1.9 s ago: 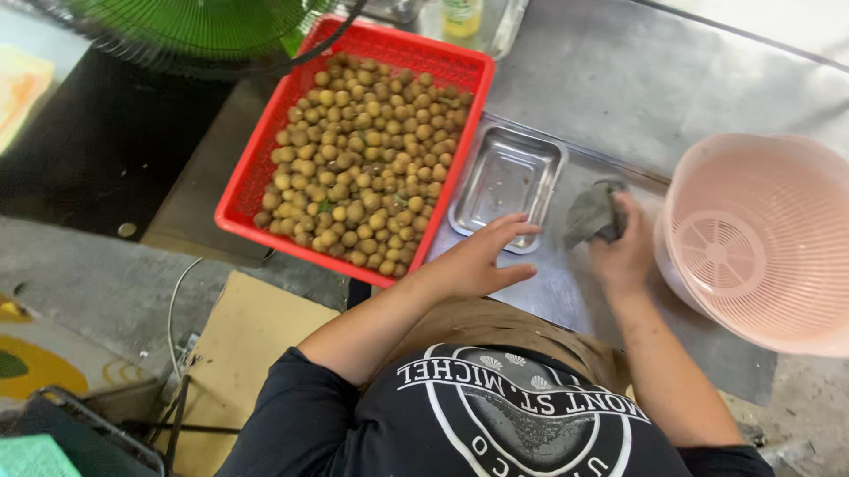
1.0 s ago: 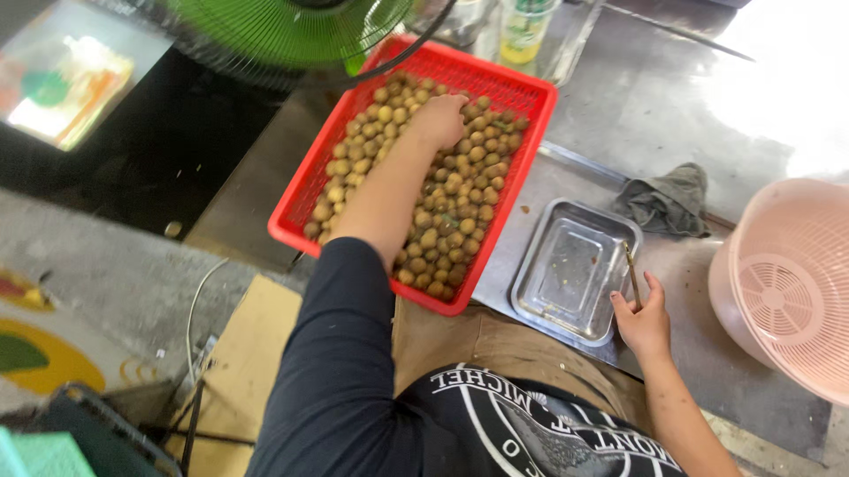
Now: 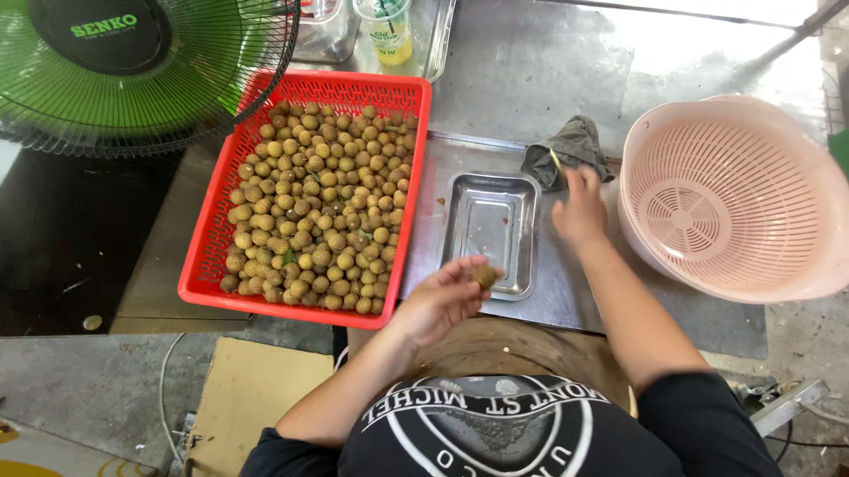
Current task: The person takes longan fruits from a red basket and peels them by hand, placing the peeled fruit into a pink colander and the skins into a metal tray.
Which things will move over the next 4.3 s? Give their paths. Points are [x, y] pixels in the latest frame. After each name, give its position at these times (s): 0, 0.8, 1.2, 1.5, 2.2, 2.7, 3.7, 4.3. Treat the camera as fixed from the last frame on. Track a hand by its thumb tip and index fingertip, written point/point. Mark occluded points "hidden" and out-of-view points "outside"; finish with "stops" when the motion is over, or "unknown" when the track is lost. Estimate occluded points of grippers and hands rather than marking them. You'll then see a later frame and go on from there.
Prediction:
gray cloth: [569, 151] [474, 116] [481, 113] stops
small metal tray: [491, 236] [491, 236] [491, 236] [513, 242] [521, 242] stops
thin pitting tool: [558, 166] [505, 95] [539, 255] [540, 262] [523, 254] [519, 250] [523, 246] hidden
longan fruit: [486, 276] [470, 269] [465, 255] [447, 232] [495, 235] [499, 239] [489, 256] [495, 254]
left hand: [473, 290]/[481, 261] [460, 273]/[469, 257] [460, 254]/[468, 250] [447, 238]/[447, 225] [483, 234]/[500, 226] [489, 235]/[507, 235] [489, 249]/[489, 254] [489, 245]/[499, 242]
right hand: [556, 203]/[567, 168] [508, 110]/[501, 97] [536, 262]/[533, 251] [543, 275]/[535, 255] [529, 266]/[519, 232] [520, 258]/[504, 226] [519, 250]/[521, 233] [511, 252]/[496, 235]

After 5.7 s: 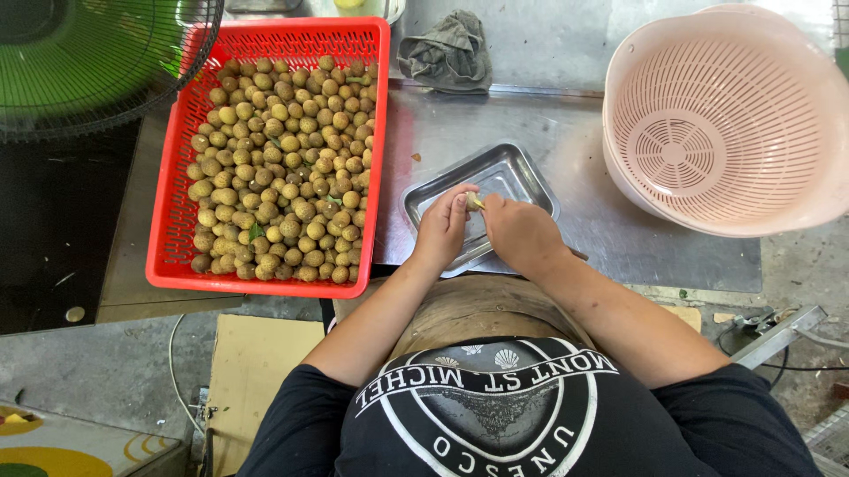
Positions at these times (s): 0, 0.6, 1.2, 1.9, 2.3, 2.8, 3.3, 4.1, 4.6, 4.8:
thin pitting tool: [531, 231] [534, 224] [485, 226] [497, 190] [499, 181] [497, 195] [607, 193] [556, 235] [579, 259] [558, 255]
longan fruit: [471, 201] [471, 213] [474, 225] [469, 198] [475, 200] [465, 195] [652, 128] [646, 173] stops
left hand: [463, 200]/[471, 192] [459, 196]/[470, 209] [455, 202]/[466, 231] [470, 206]/[476, 185] [466, 205]/[473, 195] [461, 193]/[455, 184] [424, 189]/[422, 165] [354, 131]/[359, 124] [320, 203]/[317, 195] [313, 134]/[310, 135]
right hand: [485, 211]/[497, 214] [488, 219]/[494, 221] [476, 228]/[474, 238] [478, 200]/[472, 189] [486, 188]/[486, 186] [487, 201]/[479, 180] [680, 139]/[619, 138] [566, 188]/[541, 176] [584, 218]/[557, 202] [555, 219]/[531, 203]

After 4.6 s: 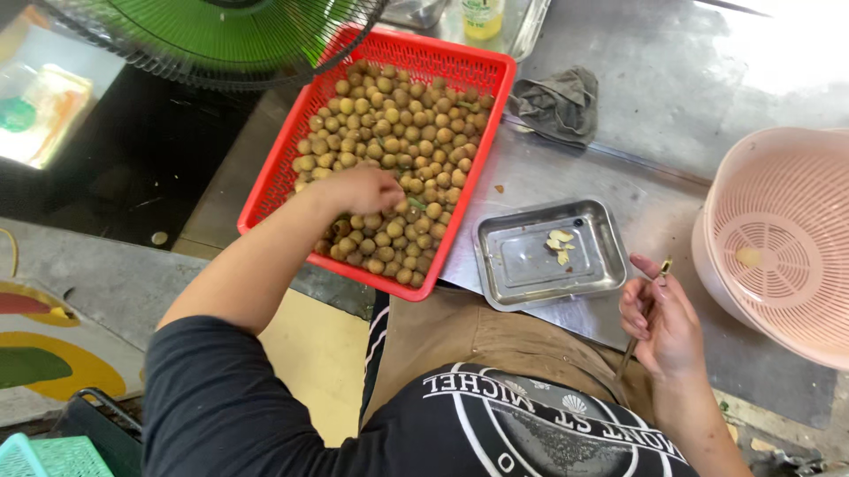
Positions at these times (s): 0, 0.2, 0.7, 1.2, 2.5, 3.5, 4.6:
thin pitting tool: [642, 318] [622, 308] [595, 269] [576, 244] hidden [571, 256] [602, 284]
longan fruit: hidden hidden [444, 133] [535, 218] [535, 230] [534, 225] [524, 253]
left hand: [401, 196]/[398, 188] [412, 133]/[408, 133] [439, 122]/[451, 112] [522, 224]/[539, 189] [528, 230]/[532, 248] [528, 238]/[532, 213] [528, 231]/[529, 268]
right hand: [659, 280]/[634, 257] [629, 273]/[607, 252] [604, 267]/[579, 252] [572, 249]/[568, 203] [555, 239]/[548, 218] [563, 252]/[561, 235] [560, 267]/[567, 266]

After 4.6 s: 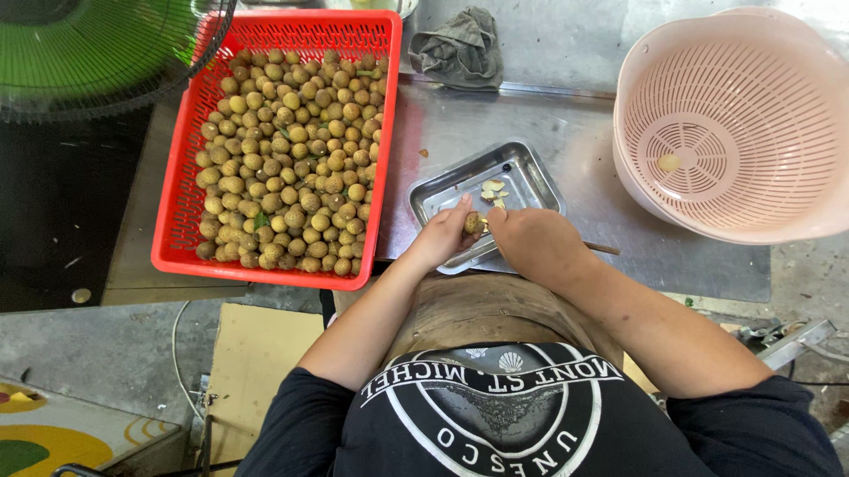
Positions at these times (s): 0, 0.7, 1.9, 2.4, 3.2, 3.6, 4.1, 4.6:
thin pitting tool: [547, 236] [550, 228] [507, 215] [509, 204] [518, 203] [639, 192] [562, 243] [481, 208]
longan fruit: [472, 221] [482, 210] [468, 206] [479, 202] [478, 194] [671, 127] [656, 166] [656, 166]
left hand: [471, 199]/[481, 236] [480, 208]/[481, 203] [463, 190]/[476, 211] [480, 216]/[488, 190] [489, 205]/[485, 192] [442, 192]/[432, 152] [319, 115]/[318, 114] [443, 172]/[464, 187]
right hand: [503, 229]/[509, 227] [498, 219]/[512, 222] [498, 221]/[496, 223] [490, 208]/[489, 197] [502, 193]/[501, 186] [744, 141]/[659, 131] [578, 193]/[546, 186] [486, 217]/[458, 175]

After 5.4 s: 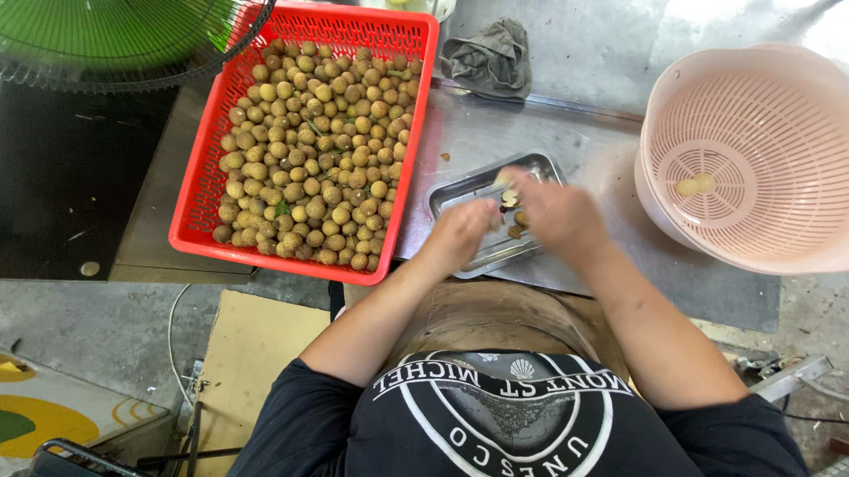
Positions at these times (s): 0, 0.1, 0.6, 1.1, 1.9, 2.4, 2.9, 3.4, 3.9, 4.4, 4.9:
thin pitting tool: [510, 212] [510, 212] [510, 211] [507, 211] [558, 235] [501, 228] [506, 226] [505, 223] [536, 201] [531, 200] [540, 206]
longan fruit: [492, 217] [489, 228] [485, 194] [487, 200] [490, 219] [487, 221] [482, 215] [484, 209] [492, 204] [501, 203] [500, 200]
left hand: [490, 204]/[498, 223] [482, 208]/[498, 231] [475, 192]/[492, 181] [481, 199]/[497, 190] [483, 211]/[489, 212] [475, 200]/[482, 231] [468, 194]/[479, 231] [467, 194]/[482, 219] [486, 211]/[496, 186] [485, 200]/[492, 194] [490, 196]/[494, 188]
right hand: [519, 201]/[498, 180] [537, 185]/[523, 169] [513, 222]/[507, 214] [509, 216]/[505, 204] [509, 228]/[517, 227] [507, 230]/[503, 237] [501, 225]/[495, 240] [487, 223]/[487, 206] [517, 218]/[516, 204] [507, 201]/[508, 199] [518, 202]/[515, 185]

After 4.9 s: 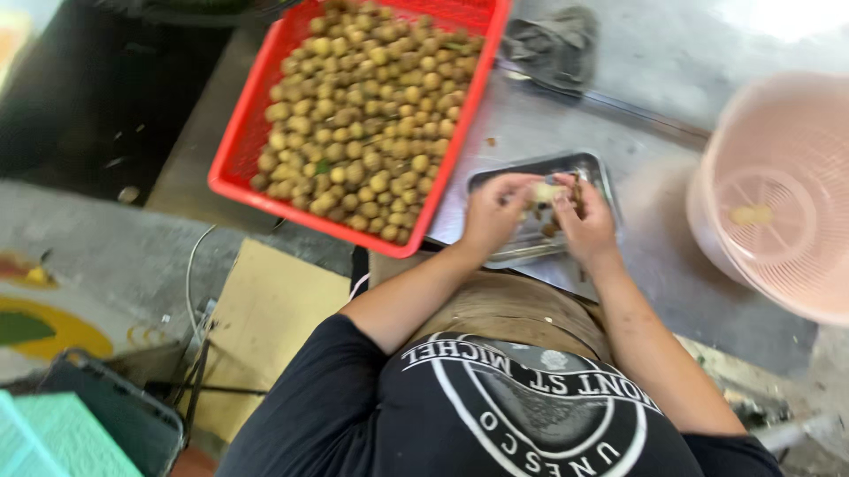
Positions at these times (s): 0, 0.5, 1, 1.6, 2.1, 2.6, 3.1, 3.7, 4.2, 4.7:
thin pitting tool: [578, 205] [589, 213] [584, 222] [624, 238] [551, 207] [558, 210] [593, 229] [565, 218] [547, 211] [547, 205]
longan fruit: [544, 193] [544, 194] [557, 201] [794, 218] stops
longan fruit: hidden hidden hidden hidden [512, 176] [529, 189] [527, 191] [518, 226] [521, 186] [526, 193]
left hand: [529, 189]/[534, 181] [539, 186]/[539, 177] [537, 184]/[535, 177] [368, 174]/[367, 166] [496, 182]/[507, 152] [515, 188]/[533, 176] [520, 188]/[529, 185] [518, 225]/[519, 227] [515, 194]/[518, 174] [523, 205]/[523, 182]
right hand: [556, 199]/[556, 181] [559, 198]/[564, 190] [583, 194]/[573, 193] [665, 192]/[640, 175] [552, 217]/[540, 173] [556, 221]/[537, 178] [551, 210]/[537, 178] [549, 190]/[543, 176] [550, 214]/[544, 207] [548, 208]/[545, 201]

